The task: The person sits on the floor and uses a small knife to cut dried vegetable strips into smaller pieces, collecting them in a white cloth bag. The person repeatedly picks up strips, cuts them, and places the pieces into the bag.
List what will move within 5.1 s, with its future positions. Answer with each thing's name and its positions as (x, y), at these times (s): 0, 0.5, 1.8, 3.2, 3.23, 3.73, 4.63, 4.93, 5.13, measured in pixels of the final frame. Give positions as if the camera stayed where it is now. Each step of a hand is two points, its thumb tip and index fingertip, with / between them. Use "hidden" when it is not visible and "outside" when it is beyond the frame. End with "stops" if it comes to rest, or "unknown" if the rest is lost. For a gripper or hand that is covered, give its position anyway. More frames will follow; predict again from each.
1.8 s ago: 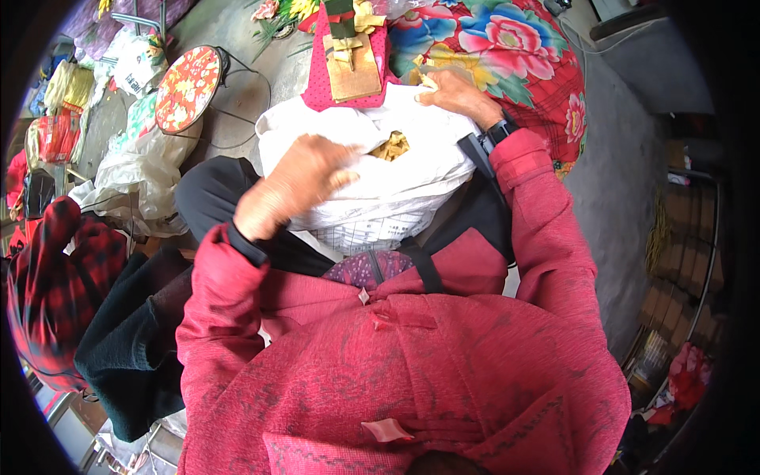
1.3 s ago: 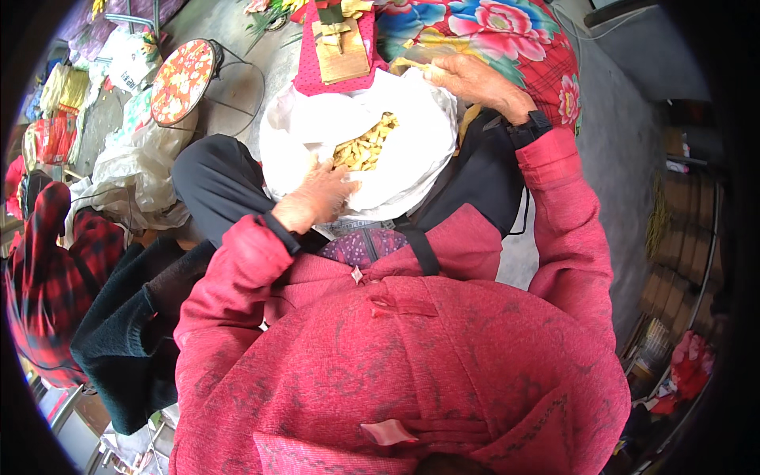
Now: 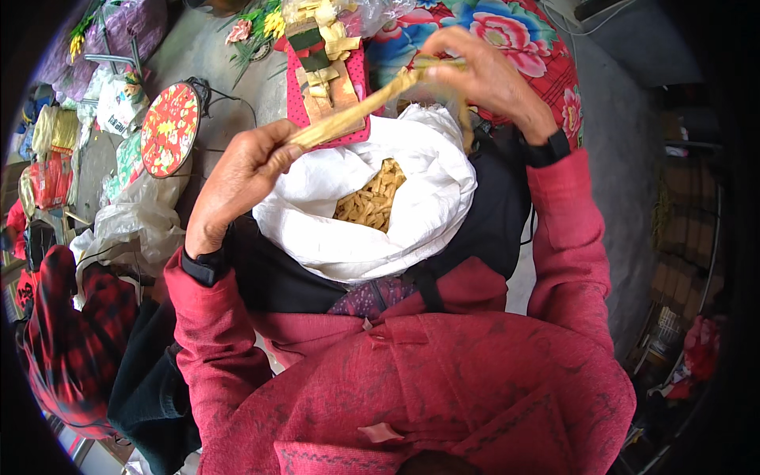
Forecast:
long yellow dried strip: (380, 97) (391, 179) (351, 8) (349, 87) (348, 85) (366, 91) (354, 78) (352, 87) (356, 76)
left hand: (304, 157)/(301, 154) (334, 242)/(334, 231) (314, 26)/(320, 36) (336, 65)/(342, 68) (335, 63)/(344, 67) (355, 77)/(363, 92) (350, 92)/(339, 103) (329, 105)/(328, 127) (321, 95)/(314, 117)
right hand: (434, 78)/(436, 57) (425, 243)/(411, 235) (386, 1)/(376, 10) (351, 86)/(351, 79) (356, 83)/(355, 76) (374, 86)/(366, 73) (368, 74)/(361, 77) (369, 43)/(374, 64) (370, 33)/(376, 61)

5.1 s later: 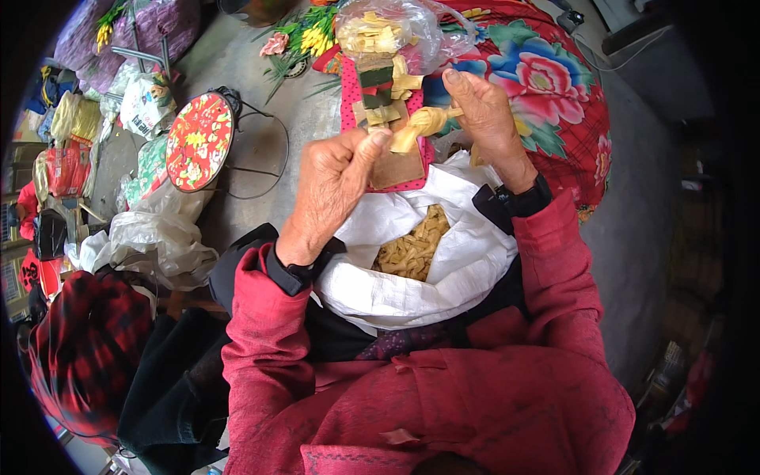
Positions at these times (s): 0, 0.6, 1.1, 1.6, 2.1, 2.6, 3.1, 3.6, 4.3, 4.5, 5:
long yellow dried strip: (425, 121) (417, 143) (397, 121) (394, 134) (401, 137) (445, 48) (448, 75) (450, 100) (400, 117) (394, 118) (401, 136)
left hand: (389, 139)/(378, 161) (402, 159)/(397, 160) (378, 136)/(371, 132) (374, 157)/(367, 158) (382, 138)/(376, 132) (458, 128)/(444, 122) (471, 109)/(446, 91) (421, 84)/(422, 96) (393, 120)/(381, 122) (398, 129)/(383, 144) (399, 140)/(392, 130)
right hand: (442, 75)/(442, 104) (425, 95)/(454, 116) (418, 105)/(438, 118) (411, 127)/(437, 126) (415, 132)/(428, 143) (477, 68)/(466, 37) (483, 96)/(483, 66) (451, 101)/(446, 71) (412, 106)/(402, 119) (405, 104)/(395, 116) (394, 105)/(400, 115)

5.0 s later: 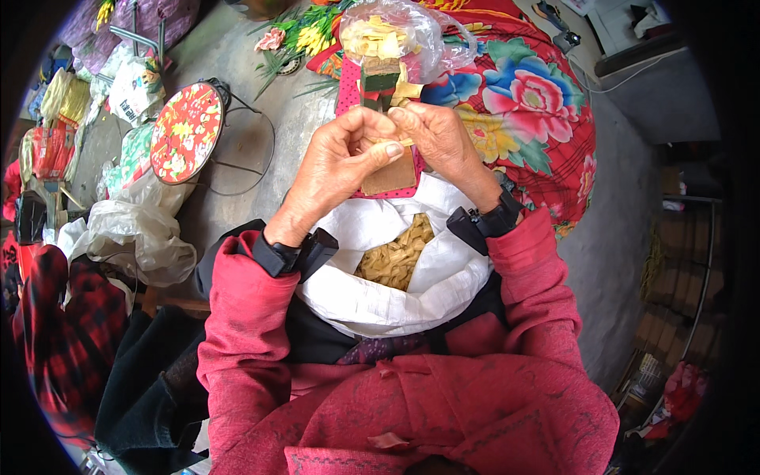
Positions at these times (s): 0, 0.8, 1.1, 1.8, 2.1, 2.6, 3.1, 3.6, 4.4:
long yellow dried strip: (398, 144) (383, 138) (393, 151) (398, 129) (404, 130) (403, 129) (387, 141) (385, 142) (408, 135)
left hand: (398, 148)/(391, 137) (360, 145)/(355, 145) (388, 169)/(373, 157) (379, 141)/(370, 136) (391, 133)/(382, 133) (384, 127)/(381, 128) (374, 120)/(377, 124) (378, 148)/(373, 129) (383, 142)/(370, 156)
right hand: (394, 112)/(397, 123) (400, 129)/(414, 124) (399, 138)/(413, 142) (387, 145)/(384, 128) (394, 139)/(398, 130) (400, 141)/(396, 131) (390, 138)/(386, 121) (387, 145)/(391, 140) (408, 95)/(423, 107)

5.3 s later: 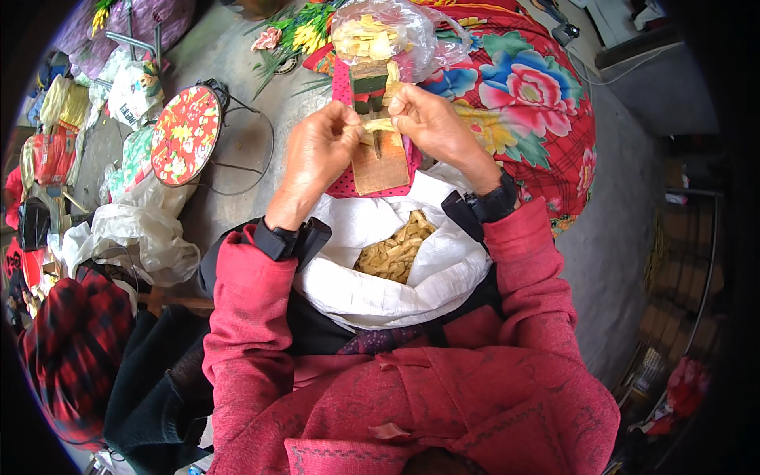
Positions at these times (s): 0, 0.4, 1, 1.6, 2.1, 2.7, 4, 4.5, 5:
long yellow dried strip: (379, 125) (375, 148) (393, 101) (386, 128) (379, 129) (382, 118) (376, 126) (400, 139) (373, 131)
left hand: (363, 131)/(355, 129) (387, 157)/(370, 158) (372, 136)/(365, 133) (371, 115)/(370, 120) (377, 138)/(377, 118) (384, 135)/(375, 143) (354, 136)/(350, 138) (381, 155)/(372, 154) (352, 137)/(348, 139)
right hand: (389, 119)/(396, 113) (382, 141)/(388, 140) (394, 119)/(376, 100) (381, 130)/(389, 110) (387, 134)/(393, 131) (391, 112)/(384, 124) (394, 109)/(404, 115) (391, 111)/(408, 120) (389, 121)/(402, 120)

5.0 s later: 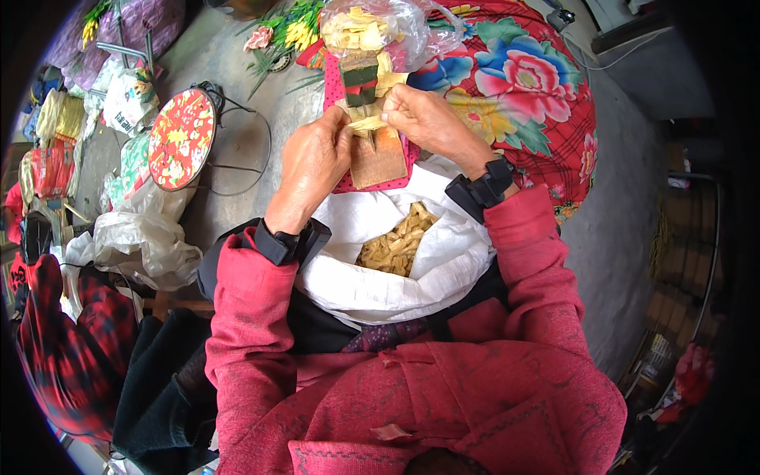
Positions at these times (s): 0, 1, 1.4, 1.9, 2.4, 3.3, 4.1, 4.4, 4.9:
long yellow dried strip: (368, 123) (387, 100) (372, 120) (368, 131) (364, 125) (374, 148) (369, 128) (387, 118) (488, 89)
small knotted yellow piece: hidden hidden hidden hidden hidden hidden hidden (362, 153) (340, 185)
left hand: (346, 130)/(343, 133) (364, 141)/(362, 140) (371, 127)/(364, 122) (362, 117)/(364, 120) (354, 131)/(348, 123) (388, 153)/(380, 137) (346, 134)/(344, 133) (357, 169)/(351, 159) (461, 256)/(482, 217)
right hand: (383, 113)/(397, 111) (421, 78)/(393, 83) (376, 147)/(377, 146) (368, 133)/(371, 115) (374, 123)/(371, 139) (374, 104)/(388, 111) (386, 119)/(396, 113) (393, 112)/(403, 109) (482, 76)/(468, 53)

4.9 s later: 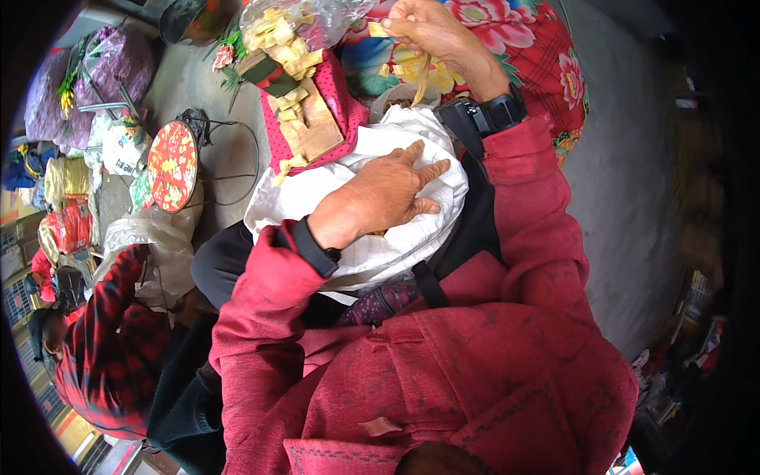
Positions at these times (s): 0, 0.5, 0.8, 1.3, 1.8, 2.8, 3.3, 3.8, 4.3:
long yellow dried strip: (392, 33) (364, 44) (339, 62) (308, 85) (274, 78) (290, 137) (290, 154) (287, 161) (288, 133)
left hand: (428, 208)/(443, 163) (432, 216)/(434, 182) (381, 154)/(378, 142) (265, 88)/(265, 92) (270, 109)/(268, 110) (267, 104)/(277, 98) (280, 119)/(284, 103) (281, 128)/(284, 124) (272, 114)/(280, 118)
right hand: (378, 24)/(359, 8) (340, 36)/(315, 19) (324, 50)/(296, 35) (277, 88)/(294, 97) (278, 78)/(266, 70) (288, 123)/(291, 134) (279, 144)/(251, 147) (283, 152)/(267, 146) (285, 132)/(287, 114)

